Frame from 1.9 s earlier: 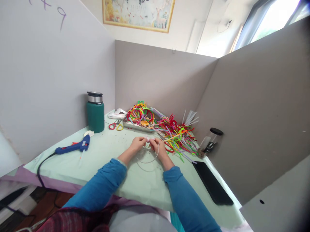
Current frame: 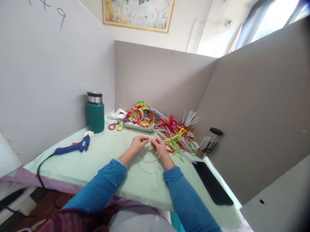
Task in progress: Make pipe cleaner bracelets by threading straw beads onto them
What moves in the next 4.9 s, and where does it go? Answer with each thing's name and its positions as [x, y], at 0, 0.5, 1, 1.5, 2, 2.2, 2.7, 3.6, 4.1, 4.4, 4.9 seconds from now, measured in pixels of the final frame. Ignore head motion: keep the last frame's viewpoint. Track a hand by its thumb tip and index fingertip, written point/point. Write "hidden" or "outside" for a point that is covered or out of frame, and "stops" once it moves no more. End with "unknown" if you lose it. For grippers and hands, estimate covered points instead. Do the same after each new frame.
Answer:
left hand: [149, 140]/[149, 140] [149, 141]/[148, 142] [150, 141]/[148, 143] [151, 140]/[148, 143] [151, 140]/[148, 145] [151, 140]/[148, 146] [151, 140]/[148, 146] [153, 144]/[150, 143] [151, 144]/[149, 144] stops

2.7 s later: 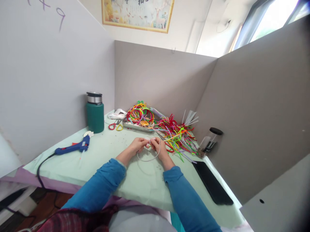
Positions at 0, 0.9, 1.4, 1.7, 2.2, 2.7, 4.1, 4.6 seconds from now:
left hand: [151, 139]/[148, 146] [153, 144]/[150, 143] [151, 144]/[149, 143] [150, 141]/[149, 145] [150, 140]/[148, 145] [149, 140]/[148, 144] [149, 139]/[149, 139] [149, 141]/[150, 141]

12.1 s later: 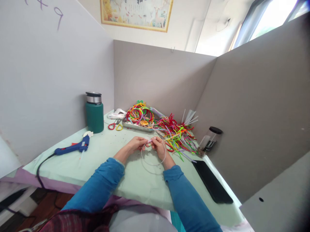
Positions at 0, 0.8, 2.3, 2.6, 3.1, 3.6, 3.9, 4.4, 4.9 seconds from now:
thin white headband: [154, 165] [151, 163] [149, 164] [148, 164] [146, 173] stops
light pink pipe cleaner: [150, 140] [149, 139] [149, 140] [150, 137] [154, 152] stops
pale yellow pipe cleaner: [169, 139] [169, 139] [169, 139] [169, 139] [165, 140] [164, 141] [156, 147] [154, 141] [152, 142]
bright green pipe cleaner: hidden hidden hidden hidden [178, 133] [176, 131] [164, 132] [150, 137] [146, 139]
left hand: [150, 141]/[149, 144] [150, 141]/[149, 143] [149, 140]/[145, 142] [148, 140]/[145, 141] [153, 144]/[149, 147] [153, 147]/[151, 150] [151, 143]/[150, 146] [150, 140]/[147, 142] [147, 139]/[144, 140]
right hand: [152, 139]/[152, 142] [152, 137]/[152, 142] [152, 138]/[151, 140] [160, 137]/[158, 136] [168, 138]/[166, 141] [172, 134]/[171, 131] [159, 136]/[156, 134] [149, 145]/[145, 140] [154, 141]/[152, 134]

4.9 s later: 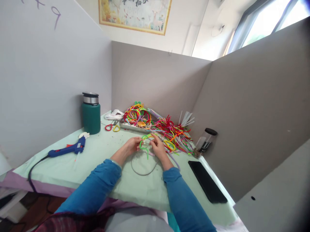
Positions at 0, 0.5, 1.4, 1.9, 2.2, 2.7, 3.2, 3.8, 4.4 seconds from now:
bright green pipe cleaner: [143, 140] [140, 142] [139, 138] [144, 144] [146, 145] [151, 144] [155, 142] [152, 140] [161, 131]
left hand: [144, 140]/[142, 141] [145, 141]/[143, 141] [143, 138]/[142, 138] [149, 142]/[147, 143] [151, 144]/[148, 145] [152, 147]/[151, 150] [152, 147]/[150, 151] [148, 144]/[146, 147] [144, 144]/[145, 146]
right hand: [151, 142]/[150, 135] [159, 140]/[158, 135] [161, 142]/[157, 136] [149, 139]/[148, 143] [150, 138]/[151, 141] [156, 136]/[157, 139] [165, 135]/[166, 138] [159, 134]/[158, 136] [148, 140]/[150, 145]

